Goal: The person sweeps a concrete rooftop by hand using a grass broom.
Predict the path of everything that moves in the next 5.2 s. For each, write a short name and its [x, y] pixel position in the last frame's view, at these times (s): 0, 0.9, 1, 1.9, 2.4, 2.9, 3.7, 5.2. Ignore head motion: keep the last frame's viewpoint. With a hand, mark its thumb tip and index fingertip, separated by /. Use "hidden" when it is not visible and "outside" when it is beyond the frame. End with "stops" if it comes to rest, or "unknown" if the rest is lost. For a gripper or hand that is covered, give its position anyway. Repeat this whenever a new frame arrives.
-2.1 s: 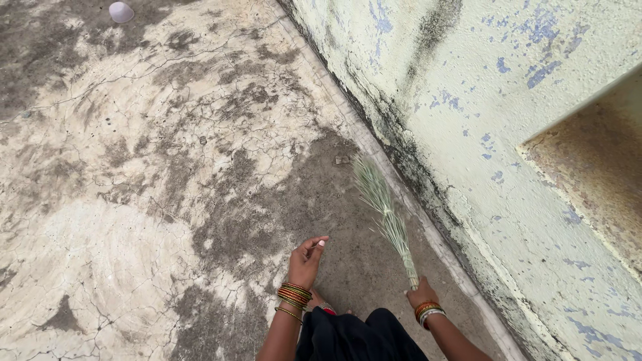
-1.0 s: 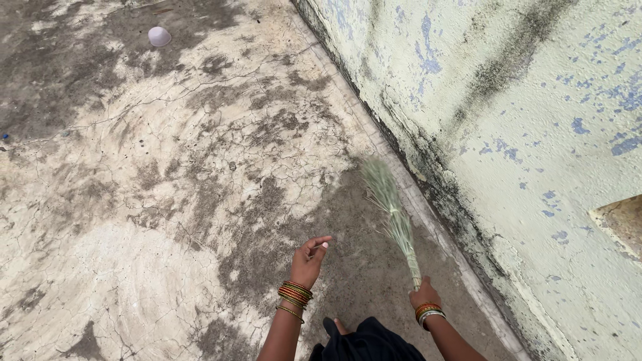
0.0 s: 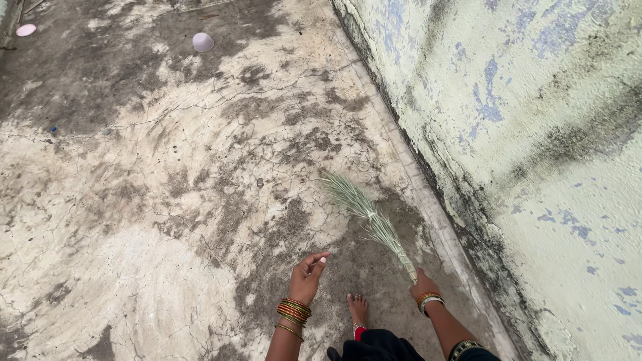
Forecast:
grass broom: [372, 218] [365, 191] [375, 187] [368, 240] outside [389, 230] outside [313, 329]
left hand: [324, 261]/[328, 256] [314, 253]/[316, 247] [311, 262]/[312, 254] outside outside outside outside outside
right hand: [411, 286]/[418, 268] [400, 237]/[401, 231] [413, 241]/[419, 224] [408, 276]/[409, 271] [463, 333]/[442, 327] [433, 236]/[413, 229] [454, 320]/[443, 330] [365, 311]/[351, 308]

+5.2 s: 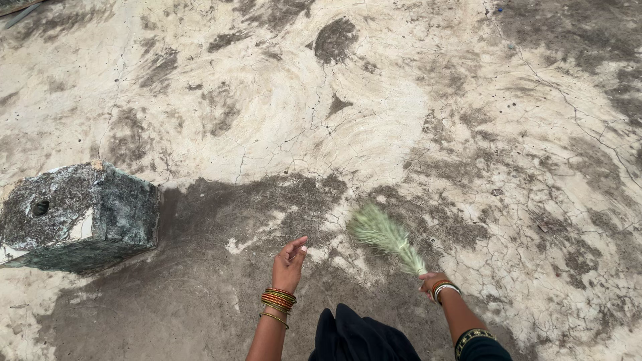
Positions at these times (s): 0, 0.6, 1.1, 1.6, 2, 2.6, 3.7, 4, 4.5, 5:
grass broom: [391, 241] [303, 205] [322, 204] [423, 159] [313, 143] [372, 129] [340, 88] [435, 91] [427, 92] [496, 97]
left hand: [304, 249]/[305, 239] [288, 234]/[290, 226] [291, 204]/[290, 197] [313, 168]/[313, 162] [319, 149]/[321, 145] [307, 102]/[310, 99] [312, 68]/[315, 67] [338, 56]/[341, 56] [396, 35]/[401, 36] [430, 11]/[435, 15]
right hand: [415, 287]/[413, 275] [324, 266]/[320, 259] [353, 232]/[346, 230] [397, 196]/[398, 198] [343, 190]/[337, 185] [382, 162]/[383, 161] [352, 115]/[351, 114] [427, 117]/[427, 117] [438, 125]/[435, 125] [470, 122]/[472, 124]

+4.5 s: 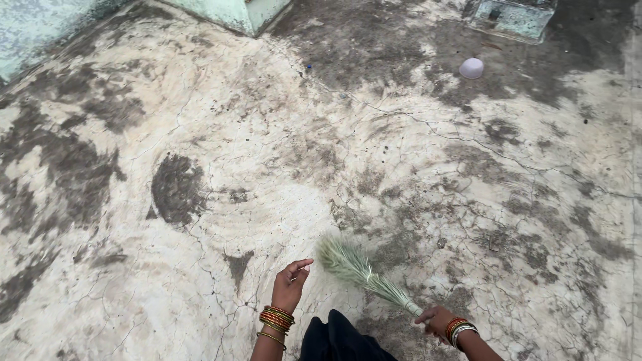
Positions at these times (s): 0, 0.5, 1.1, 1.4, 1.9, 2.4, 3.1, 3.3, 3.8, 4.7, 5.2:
grass broom: [369, 277] [437, 241] [458, 325] [378, 293] [414, 195] [435, 281] [463, 182] [484, 235] [434, 176] [456, 249] [470, 138]
left hand: [306, 270]/[311, 262] [323, 212]/[329, 209] [312, 158]/[321, 157] [305, 147]/[314, 147] [305, 149]/[314, 148] [348, 137]/[356, 138] [405, 125]/[412, 128] [419, 127]/[425, 131] [455, 109]/[463, 113] [457, 82]/[462, 89] [456, 74]/[460, 81]
right hand: [421, 330]/[412, 323] [445, 299]/[442, 291] [384, 300]/[380, 305] [363, 244]/[359, 242] [375, 245]/[394, 248] [401, 260]/[394, 258] [413, 235]/[435, 237] [411, 257]/[426, 269] [395, 195]/[398, 202] [418, 228]/[414, 240] [433, 165]/[441, 173]

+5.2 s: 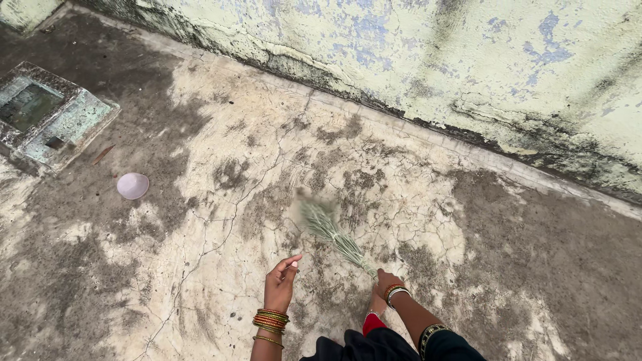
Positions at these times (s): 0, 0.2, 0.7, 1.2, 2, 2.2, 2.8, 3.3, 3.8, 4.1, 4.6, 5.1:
grass broom: [336, 236] [346, 227] [499, 221] [368, 207] [490, 166] [434, 161] [362, 142] [424, 111] [294, 134] [297, 117] [338, 76] [282, 92]
left hand: [296, 264]/[300, 257] [306, 255]/[310, 249] [337, 225]/[340, 220] [356, 198]/[355, 186] [360, 139]/[363, 132] [352, 133]/[356, 127] [321, 122]/[324, 117] [293, 112]/[294, 110] [281, 115]/[280, 112] [275, 109]/[275, 107] [271, 104]/[271, 102] [268, 81]/[267, 78]
right hand: [379, 286]/[381, 275] [418, 283]/[409, 261] [495, 266]/[505, 267] [418, 243]/[416, 234] [481, 199]/[488, 205] [427, 192]/[433, 198] [407, 183]/[407, 171] [414, 137]/[420, 141] [333, 148]/[332, 143] [360, 123]/[353, 116] [350, 102]/[355, 107] [339, 94]/[330, 88]

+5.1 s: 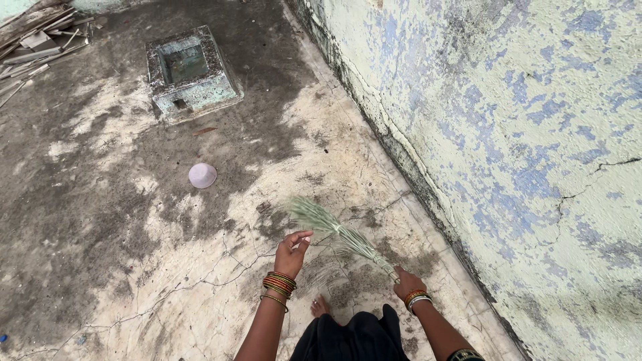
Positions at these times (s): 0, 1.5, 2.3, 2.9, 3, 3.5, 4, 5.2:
grass broom: [338, 230] [349, 143] [300, 130] [337, 127] [324, 137] [316, 170] [327, 194] [328, 181]
left hand: [307, 240]/[310, 233] [260, 180]/[264, 173] [259, 158]/[262, 153] [290, 176]/[287, 169] [294, 180]/[291, 173] [323, 230]/[317, 226] [345, 263]/[335, 257] [421, 245]/[412, 248]
right hand: [395, 283]/[394, 263] [354, 187]/[364, 184] [351, 164]/[351, 154] [357, 151]/[361, 153] [353, 154]/[356, 154] [343, 176]/[347, 176] [342, 200]/[342, 196] [330, 203]/[330, 206]

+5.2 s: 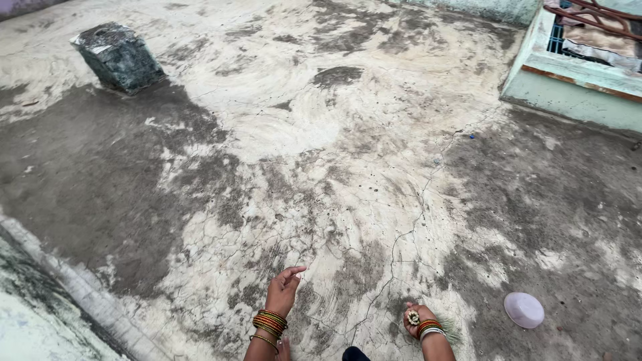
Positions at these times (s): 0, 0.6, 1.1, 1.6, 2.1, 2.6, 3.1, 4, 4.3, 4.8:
grass broom: [433, 326] [378, 288] [343, 285] [334, 268] [285, 254] [286, 286] [357, 294] outside [407, 332] [323, 273]
left hand: [298, 276]/[304, 269] [288, 276]/[295, 266] [259, 281]/[265, 271] [239, 281]/[245, 271] [253, 272]/[250, 254] [250, 268]/[253, 252] [263, 270]/[267, 258] [297, 293]/[300, 278] [302, 303]/[305, 287] [298, 287]/[296, 266]
right hand: [407, 302]/[405, 300] [401, 292]/[398, 288] [364, 293]/[364, 289] [358, 285]/[359, 282] [291, 282]/[291, 279] [305, 306]/[302, 299] [319, 298]/[323, 300] outside outside [331, 347]/[326, 331]

